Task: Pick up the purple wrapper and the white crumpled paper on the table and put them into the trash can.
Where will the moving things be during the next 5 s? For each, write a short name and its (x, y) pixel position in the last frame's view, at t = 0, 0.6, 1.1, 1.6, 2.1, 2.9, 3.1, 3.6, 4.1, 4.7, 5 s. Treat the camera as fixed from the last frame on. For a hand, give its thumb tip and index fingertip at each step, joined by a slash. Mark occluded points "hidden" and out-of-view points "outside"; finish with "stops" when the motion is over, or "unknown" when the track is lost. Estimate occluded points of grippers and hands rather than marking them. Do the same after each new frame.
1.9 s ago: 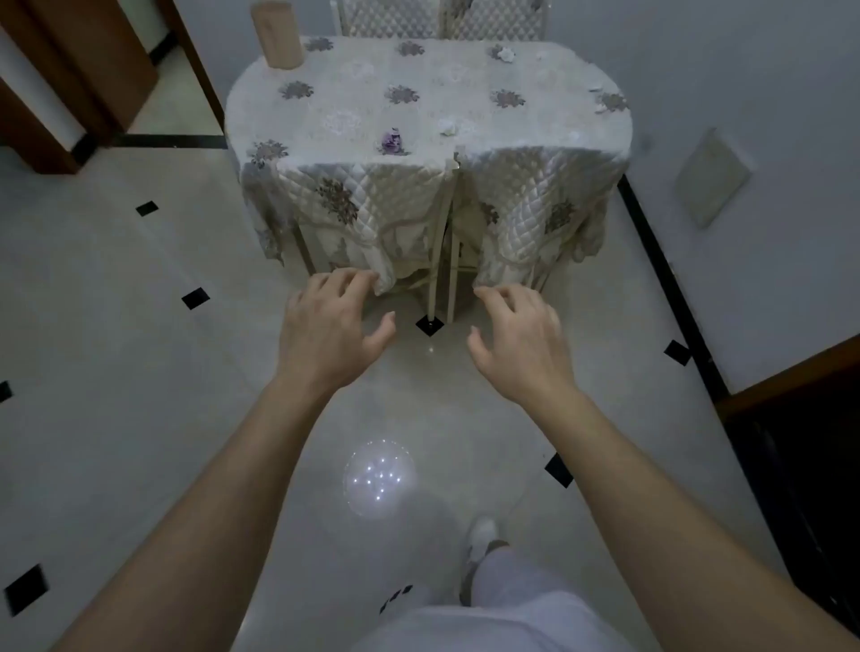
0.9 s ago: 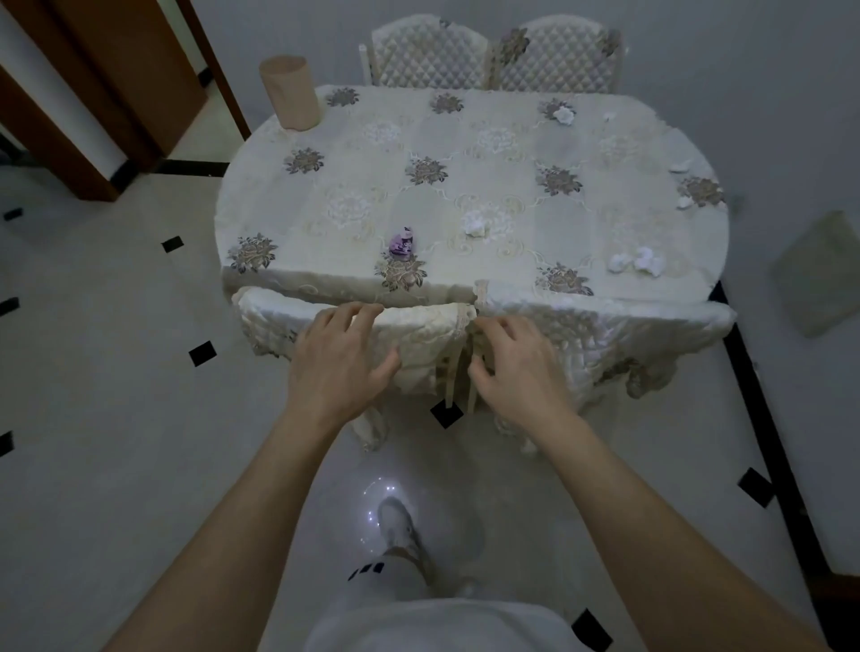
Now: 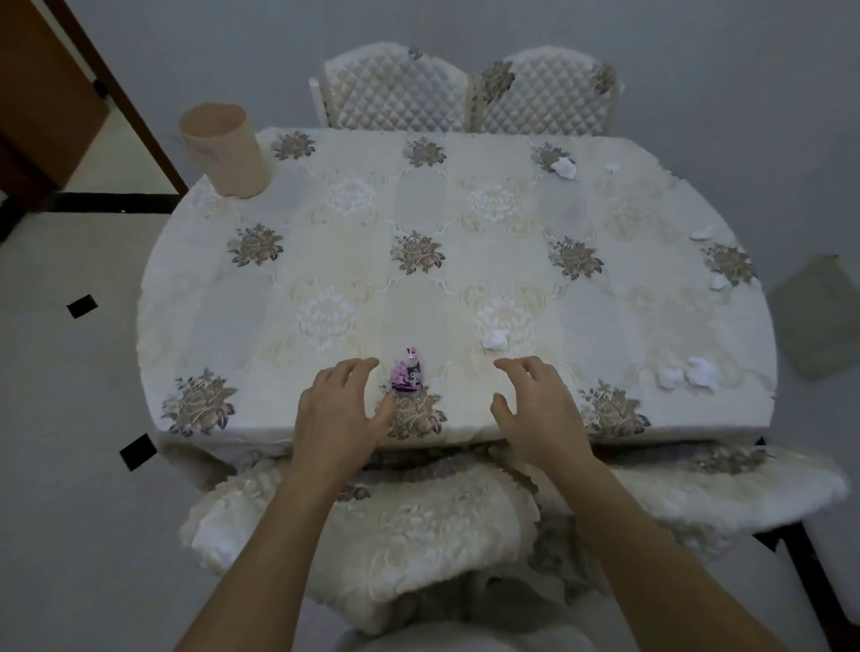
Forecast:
purple wrapper: (406, 372) (406, 372) (414, 367) (423, 325) (425, 316) (191, 496) (71, 622) outside outside outside outside
white crumpled paper: (494, 339) (494, 339) (493, 342) (507, 315) (517, 315) (321, 414) (219, 479) outside outside outside outside
left hand: (386, 398)/(372, 365) (408, 376)/(385, 365) (419, 372)/(412, 378) (429, 330)/(421, 351) (432, 319)/(420, 346) (206, 505)/(218, 511) (90, 628)/(113, 641) outside outside outside outside
right hand: (499, 395)/(499, 365) (506, 350)/(509, 323) (491, 349)/(492, 337) (497, 317)/(501, 314) (506, 319)/(509, 315) (307, 425)/(309, 426) (208, 494)/(207, 489) outside outside outside outside

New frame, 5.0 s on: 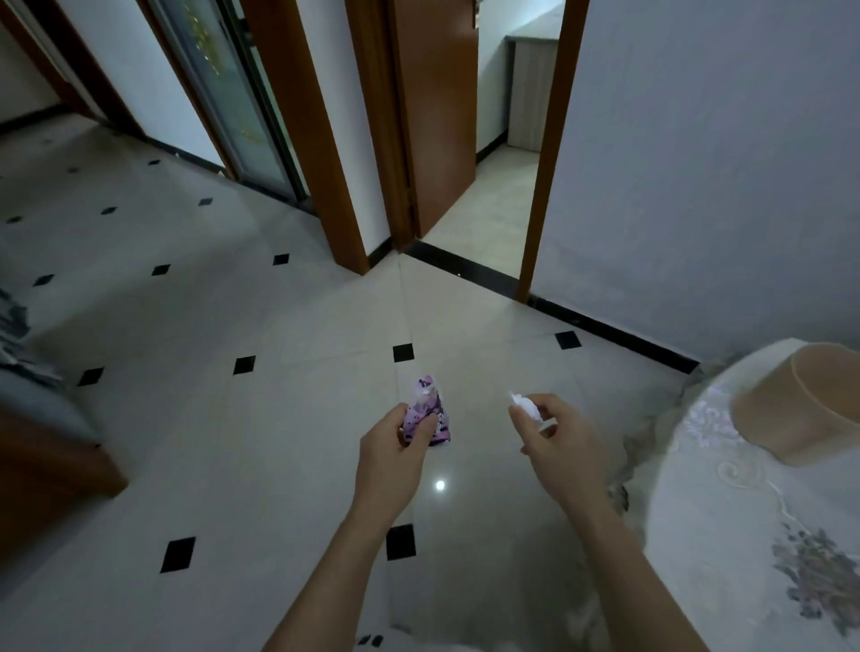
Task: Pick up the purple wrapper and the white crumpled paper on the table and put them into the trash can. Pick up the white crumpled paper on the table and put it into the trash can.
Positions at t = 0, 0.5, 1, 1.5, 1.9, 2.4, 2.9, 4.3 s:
purple wrapper: (426, 410) (459, 261) (524, 192) (659, 182) (792, 182) outside outside hidden
white crumpled paper: (528, 409) (541, 282) (589, 222) (710, 211) (843, 200) outside outside hidden
left hand: (431, 417)/(413, 449) (461, 269)/(452, 282) (525, 196)/(524, 204) (656, 186)/(648, 195) (786, 188)/(769, 194) outside outside outside
right hand: (516, 407)/(517, 414) (531, 280)/(532, 286) (582, 216)/(582, 227) (704, 203)/(699, 219) (838, 191)/(833, 203) outside outside outside

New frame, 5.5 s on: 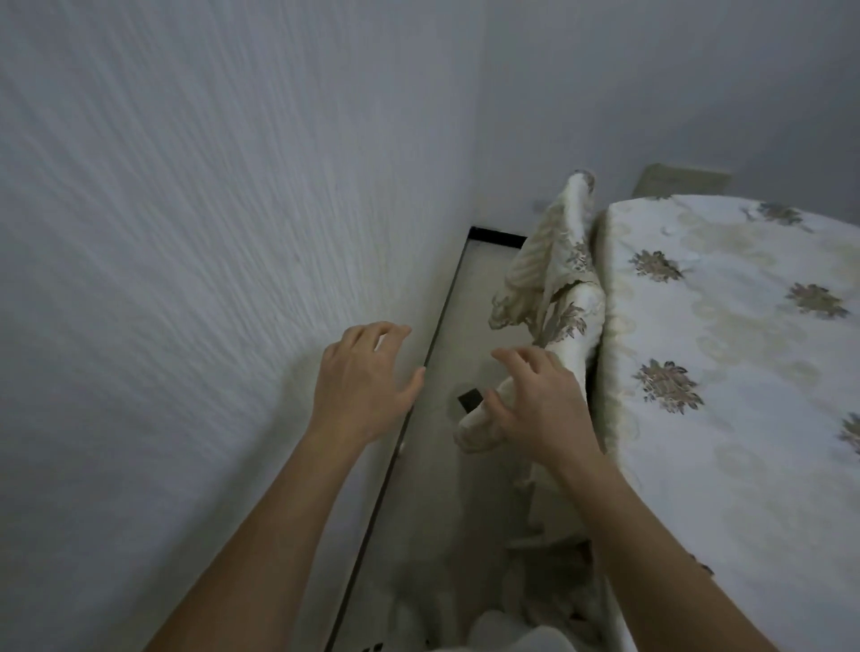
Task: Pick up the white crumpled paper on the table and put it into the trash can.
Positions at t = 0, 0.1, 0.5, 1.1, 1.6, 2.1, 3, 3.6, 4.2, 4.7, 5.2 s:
small white crumpled paper: hidden hidden hidden (669, 231) (669, 231) (669, 231) (669, 231) (669, 235) (680, 233) (725, 183) (740, 169)
large white crumpled paper: hidden hidden (684, 260) (684, 260) (684, 260) (684, 260) (684, 260) (687, 259) (695, 249) (738, 199) (745, 170)
left hand: (418, 370)/(401, 332) (421, 347)/(406, 314) (449, 268)/(439, 248) (508, 176)/(503, 167) (543, 132)/(540, 126) (622, 105)/(625, 105) (673, 199)/(687, 203) (667, 227)/(677, 230) (682, 225)/(683, 226) (725, 175)/(725, 173) (739, 158)/(738, 158)
right hand: (493, 393)/(499, 361) (491, 373)/(499, 346) (490, 293)/(500, 273) (541, 205)/(549, 202) (565, 167)/(572, 166) (625, 144)/(638, 138) (673, 236)/(702, 240) (669, 261)/(693, 266) (687, 250)/(684, 255) (730, 200)/(716, 205) (741, 169)/(715, 182)

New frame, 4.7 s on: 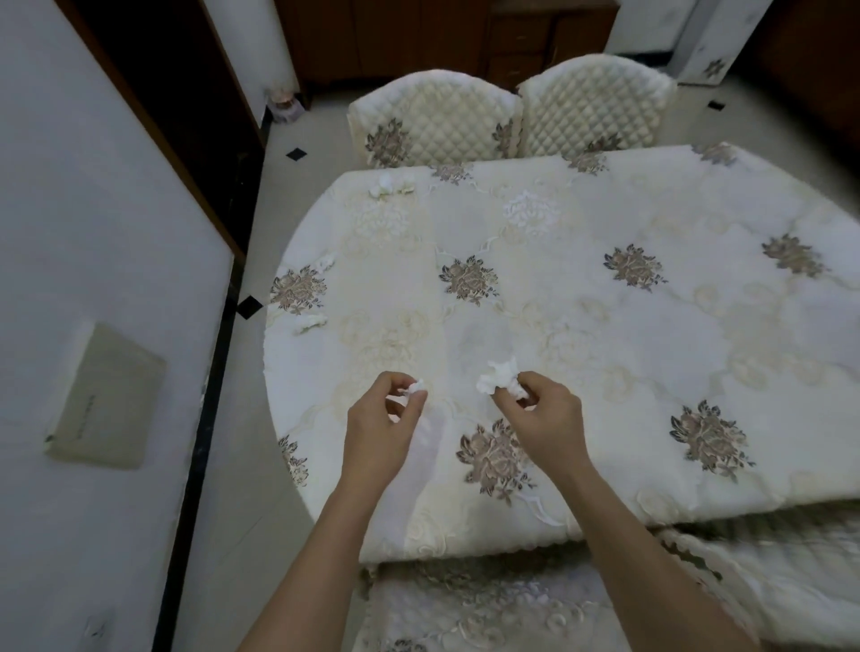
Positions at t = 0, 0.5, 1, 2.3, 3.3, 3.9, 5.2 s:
small white crumpled paper: (415, 387) (498, 385) (722, 496) outside outside outside outside
large white crumpled paper: (500, 378) (583, 391) outside outside outside outside outside
left hand: (421, 392)/(418, 392) (503, 392)/(501, 393) (732, 512)/(726, 507) outside outside outside outside
right hand: (494, 388)/(508, 409) (576, 397)/(583, 435) (848, 585)/outside outside outside outside outside

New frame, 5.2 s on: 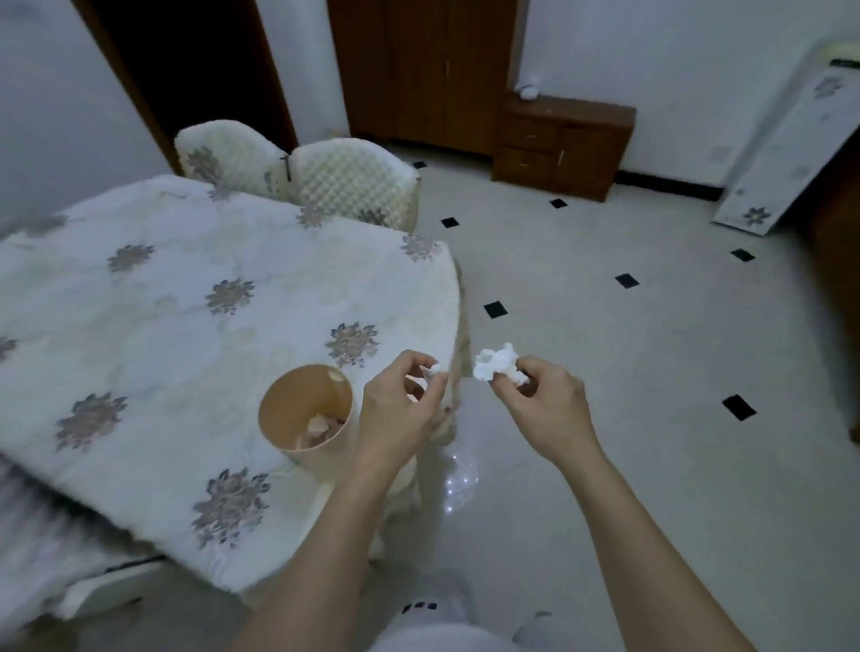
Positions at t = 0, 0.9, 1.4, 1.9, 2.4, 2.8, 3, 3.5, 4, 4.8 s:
small white crumpled paper: (435, 370) (264, 408) hidden hidden hidden hidden hidden hidden hidden hidden
large white crumpled paper: (497, 364) (299, 371) (313, 416) (313, 416) hidden hidden hidden hidden hidden hidden
left hand: (442, 370)/(439, 374) (270, 406)/(263, 410) (289, 416)/(250, 400) (252, 341)/(209, 323) (376, 259)/(347, 237) (477, 254)/(458, 235) (508, 254)/(493, 227) (551, 210)/(536, 194) (557, 161)/(543, 149) (477, 93)/(464, 90)
right hand: (494, 373)/(524, 404) (308, 374)/(318, 372) (314, 390)/(301, 367) (280, 324)/(264, 291) (419, 256)/(415, 225) (535, 255)/(538, 234) (571, 257)/(579, 233) (596, 219)/(601, 205) (598, 163)/(599, 153) (505, 97)/(504, 91)

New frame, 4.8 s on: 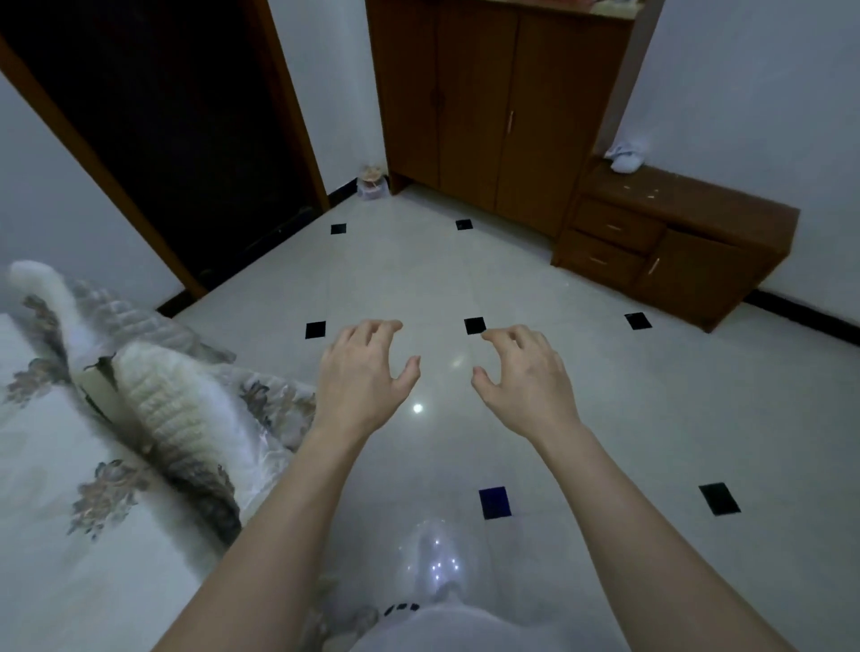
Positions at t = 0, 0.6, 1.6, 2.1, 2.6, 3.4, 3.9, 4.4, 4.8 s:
left hand: (410, 359)/(391, 332) (367, 238)/(349, 229) (222, 185)/(201, 187) (128, 172)/(108, 176) (56, 173)/(35, 180) outside outside outside outside
right hand: (481, 368)/(489, 339) (418, 241)/(420, 226) (253, 169)/(244, 161) (153, 157)/(143, 151) (83, 161)/(73, 160) outside outside outside outside

